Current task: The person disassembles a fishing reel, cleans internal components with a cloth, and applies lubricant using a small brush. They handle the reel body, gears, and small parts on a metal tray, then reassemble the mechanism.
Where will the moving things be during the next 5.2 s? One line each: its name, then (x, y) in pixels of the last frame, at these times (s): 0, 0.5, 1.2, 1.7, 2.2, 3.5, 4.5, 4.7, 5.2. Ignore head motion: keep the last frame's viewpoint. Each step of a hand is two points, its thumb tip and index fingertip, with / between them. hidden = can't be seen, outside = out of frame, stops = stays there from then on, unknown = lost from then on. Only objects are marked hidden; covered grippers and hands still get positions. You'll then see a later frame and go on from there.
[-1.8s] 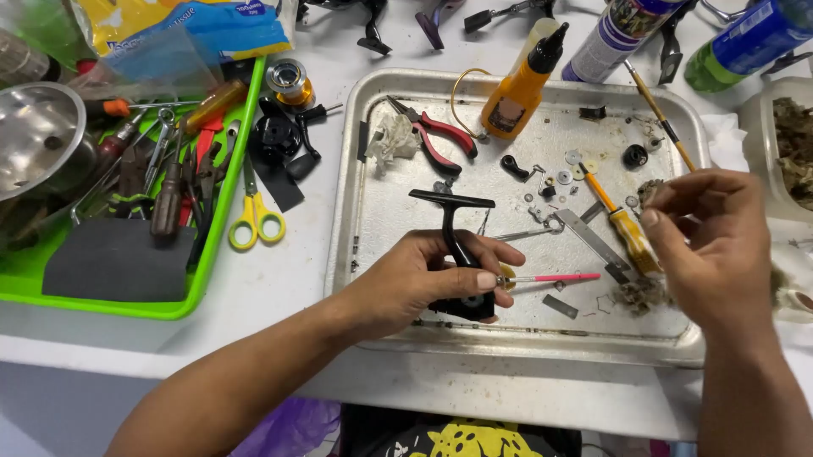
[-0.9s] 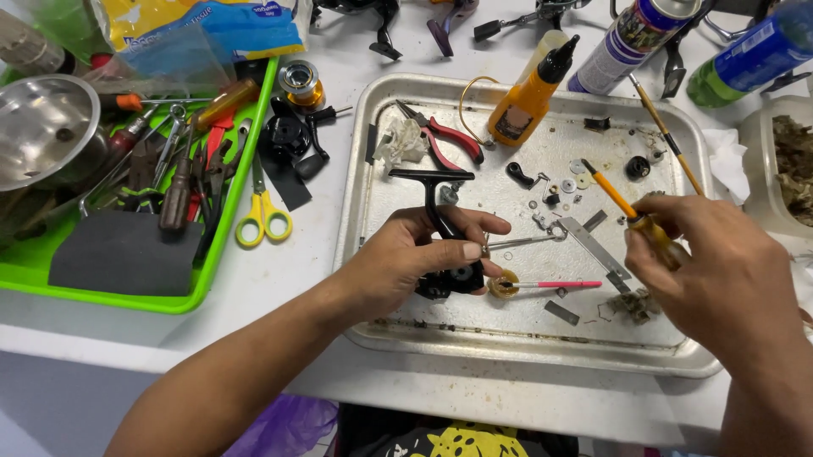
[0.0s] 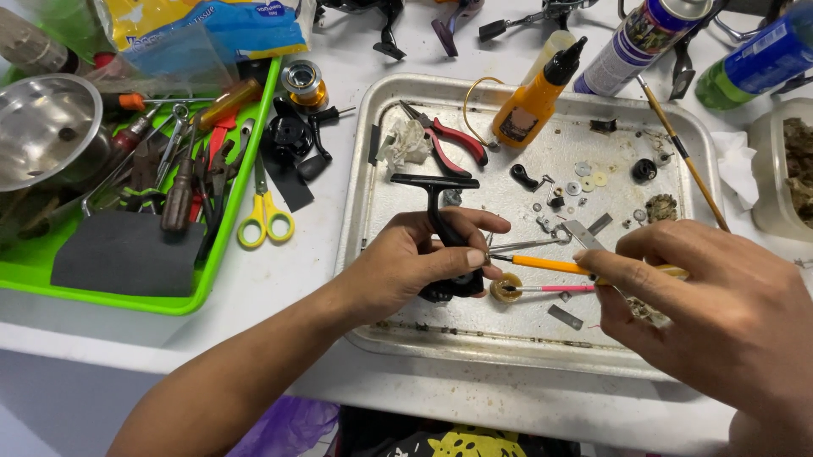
black fishing reel body: (453, 261) (452, 261) (454, 260) (453, 259) (444, 243) (445, 242) (452, 243) (454, 245) (456, 248)
yellow screwdriver: (594, 270) (597, 271) (596, 267) (596, 271) (605, 275) (587, 275) (592, 271) (591, 270) (566, 268)
left hand: (482, 256)/(482, 257) (478, 264)/(498, 229) (487, 271)/(503, 233) (484, 275)/(502, 233) (471, 228)/(468, 238) (451, 200)/(479, 212) (451, 202)/(491, 197) (458, 208)/(497, 202) (467, 218)/(497, 197)
right hand: (601, 268)/(578, 259) (599, 276)/(576, 266) (594, 271)/(577, 261) (598, 270)/(577, 263) (607, 278)/(591, 263) (581, 287)/(569, 279) (604, 284)/(588, 263) (598, 286)/(591, 264) (561, 282)/(558, 268)

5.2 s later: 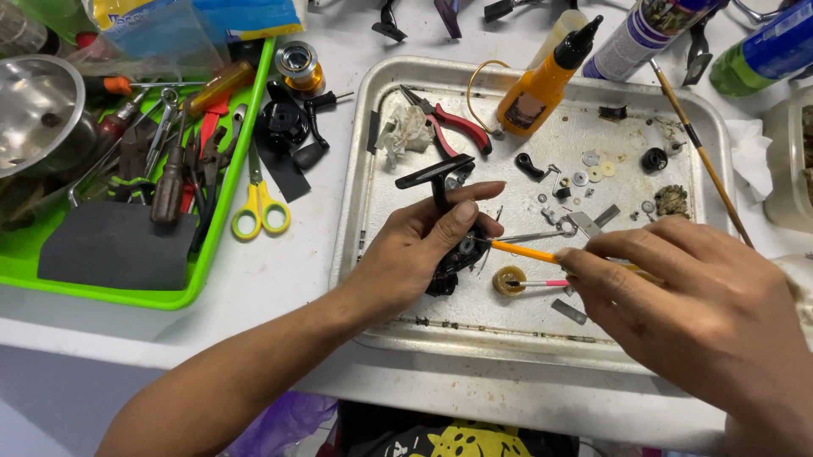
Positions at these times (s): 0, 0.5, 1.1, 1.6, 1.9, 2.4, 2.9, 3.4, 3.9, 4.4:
black fishing reel body: (459, 241) (461, 241) (451, 228) (448, 224) (448, 224) (447, 219) (449, 217) (447, 216) (450, 217) (441, 207)
yellow screwdriver: (574, 263) (572, 263) (563, 269) (558, 262) (555, 267) (550, 261) (549, 260) (546, 256) (542, 260) (538, 262)
left hand: (471, 209)/(502, 187) (476, 215)/(502, 188) (479, 222)/(504, 188) (477, 219)/(503, 185) (477, 219)/(503, 185) (467, 213)/(499, 182) (467, 215)/(499, 180) (468, 217)/(502, 213) (471, 223)/(504, 215) (463, 209)/(491, 167)
right hand: (569, 278)/(566, 263) (558, 279)/(560, 262) (554, 282)/(574, 271) (547, 273)/(576, 266) (557, 281)/(576, 269) (546, 263)/(566, 264) (544, 271)/(561, 258) (545, 275)/(553, 254) (547, 262)/(550, 256) (514, 290)/(538, 237)

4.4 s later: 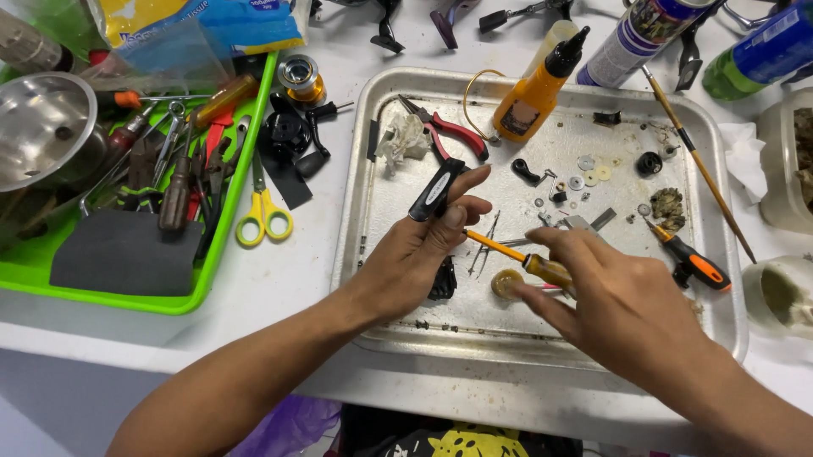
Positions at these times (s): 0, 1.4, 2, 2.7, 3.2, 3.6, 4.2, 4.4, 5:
black fishing reel body: (438, 211) (441, 214) (457, 229) (440, 230) (443, 232) (445, 236) (449, 242) (454, 249) (469, 271)
yellow screwdriver: (535, 264) (533, 258) (567, 254) (658, 236) (665, 261) (658, 260) (641, 239) stops
small pink-handled brush: (550, 287) (550, 287) (550, 287) (550, 287) (550, 287) (550, 287) (565, 271) (553, 267) hidden
left hand: (458, 212)/(486, 172) (462, 217)/(498, 205) (453, 202)/(485, 165) (433, 180)/(480, 180) (434, 180)/(480, 193) (437, 182)/(483, 199) (432, 179)/(485, 201) (437, 185)/(492, 205) (451, 200)/(505, 226)
right hand: (512, 292)/(534, 239) (519, 267)/(530, 253) (550, 276)/(550, 250) (636, 217)/(672, 228) (636, 250)/(679, 272) (626, 243)/(673, 250) (563, 286)/(562, 277) (573, 307)/(560, 264) (548, 294)/(526, 280)

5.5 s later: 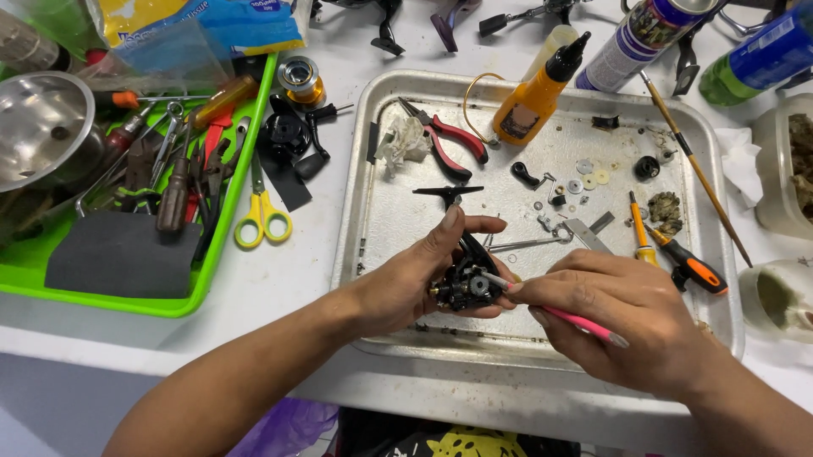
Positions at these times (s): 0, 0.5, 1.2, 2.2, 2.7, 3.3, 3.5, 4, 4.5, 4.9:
black fishing reel body: (469, 277) (471, 280) (471, 280) (473, 282) (474, 283) (474, 285) (474, 282) (472, 283) (483, 340) (486, 337)
small pink-handled brush: (559, 312) (558, 313) (563, 307) (573, 296) (581, 299) (561, 310) (585, 298) (648, 295) (560, 250) (558, 250)
left hand: (454, 209)/(508, 233) (453, 210)/(510, 236) (452, 206)/(509, 235) (446, 209)/(515, 234) (445, 208)/(515, 235) (447, 209)/(515, 237) (444, 207)/(513, 239) (445, 208)/(516, 237) (486, 304)/(536, 341) (489, 298)/(540, 302)
right hand: (535, 309)/(518, 290) (532, 310)/(511, 287) (537, 302)/(521, 289) (549, 298)/(524, 290) (558, 297)/(538, 290) (535, 306)/(516, 292) (560, 295)/(538, 288) (618, 284)/(584, 283) (515, 288)/(527, 248) (507, 291)/(522, 262)

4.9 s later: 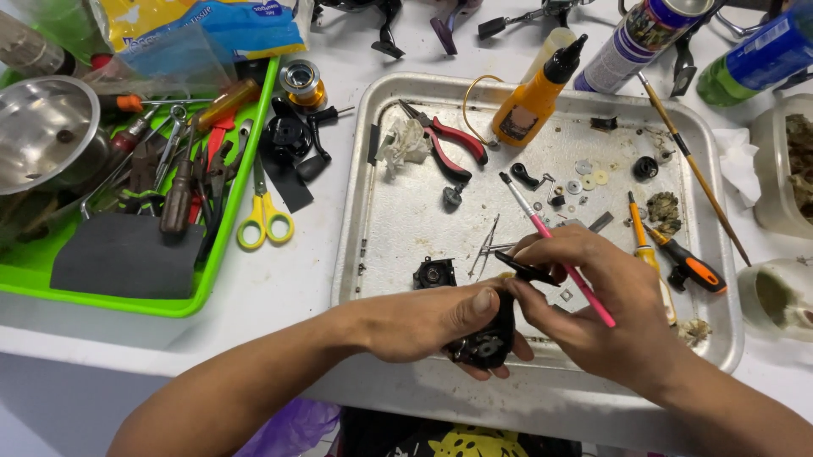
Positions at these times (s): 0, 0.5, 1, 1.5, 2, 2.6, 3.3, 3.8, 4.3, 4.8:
black fishing reel body: (486, 335) (485, 267) (473, 257) (412, 197) (399, 186) (409, 202) (434, 216) (441, 221) (383, 170) (451, 239)
small pink-handled brush: (556, 249) (633, 191) (625, 198) (617, 218) (578, 256) (566, 296) (557, 297) (558, 297) (548, 293) (564, 299)
left hand: (489, 295)/(539, 301) (447, 216)/(524, 247) (460, 227)/(513, 241) (360, 156)/(439, 172) (345, 151)/(412, 166) (358, 162)/(423, 183) (383, 159)/(455, 197) (425, 191)/(460, 204) (356, 143)/(395, 141) (461, 218)/(474, 220)
right hand: (507, 289)/(522, 261) (573, 227)/(601, 195) (567, 234)/(596, 201) (646, 241)/(581, 209) (584, 276)/(580, 239) (549, 304)/(560, 296) (545, 308)/(551, 294) (543, 307)/(549, 290) (551, 293)/(563, 283) (608, 249)/(598, 257)

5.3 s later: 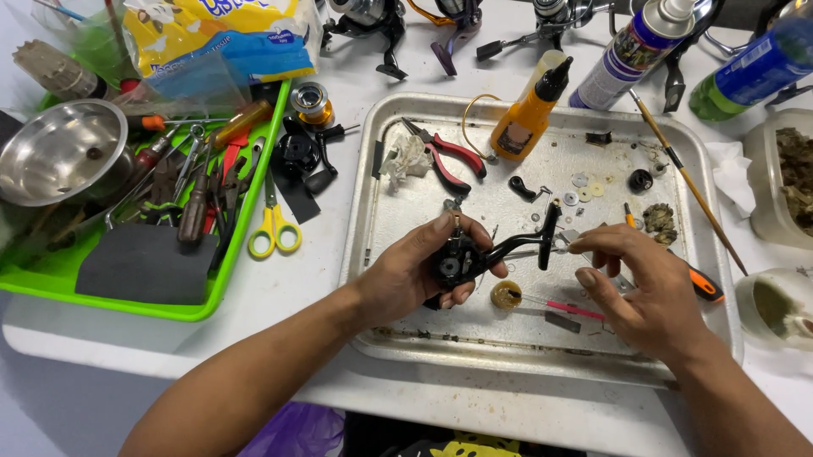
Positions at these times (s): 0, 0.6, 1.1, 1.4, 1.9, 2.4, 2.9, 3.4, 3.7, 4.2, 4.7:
black fishing reel body: (460, 260) (462, 260) (464, 247) (463, 249) (458, 250) (462, 253) (444, 232) (468, 255) (470, 263) (472, 269) (476, 273)
small pink-handled brush: (559, 306) (559, 306) (559, 306) (559, 306) (559, 306) (559, 306) (559, 305) (562, 291) (523, 281) (512, 282) (516, 287)
left hand: (450, 216)/(486, 245) (471, 264)/(491, 247) (448, 239)/(487, 227) (450, 241)/(486, 229) (444, 218)/(486, 231) (450, 221)/(493, 232) (420, 190)/(473, 200) (447, 217)/(501, 218) (447, 221)/(505, 226) (444, 220)/(509, 231) (445, 224)/(513, 239)
right hand: (580, 271)/(576, 248) (581, 268)/(574, 256) (584, 265)/(577, 254) (584, 261)/(578, 256) (588, 258)/(585, 268) (598, 246)/(591, 245) (552, 320)/(560, 306) (547, 303)/(555, 292) (519, 286)/(532, 283) (510, 286)/(517, 279) (526, 287)/(522, 284)

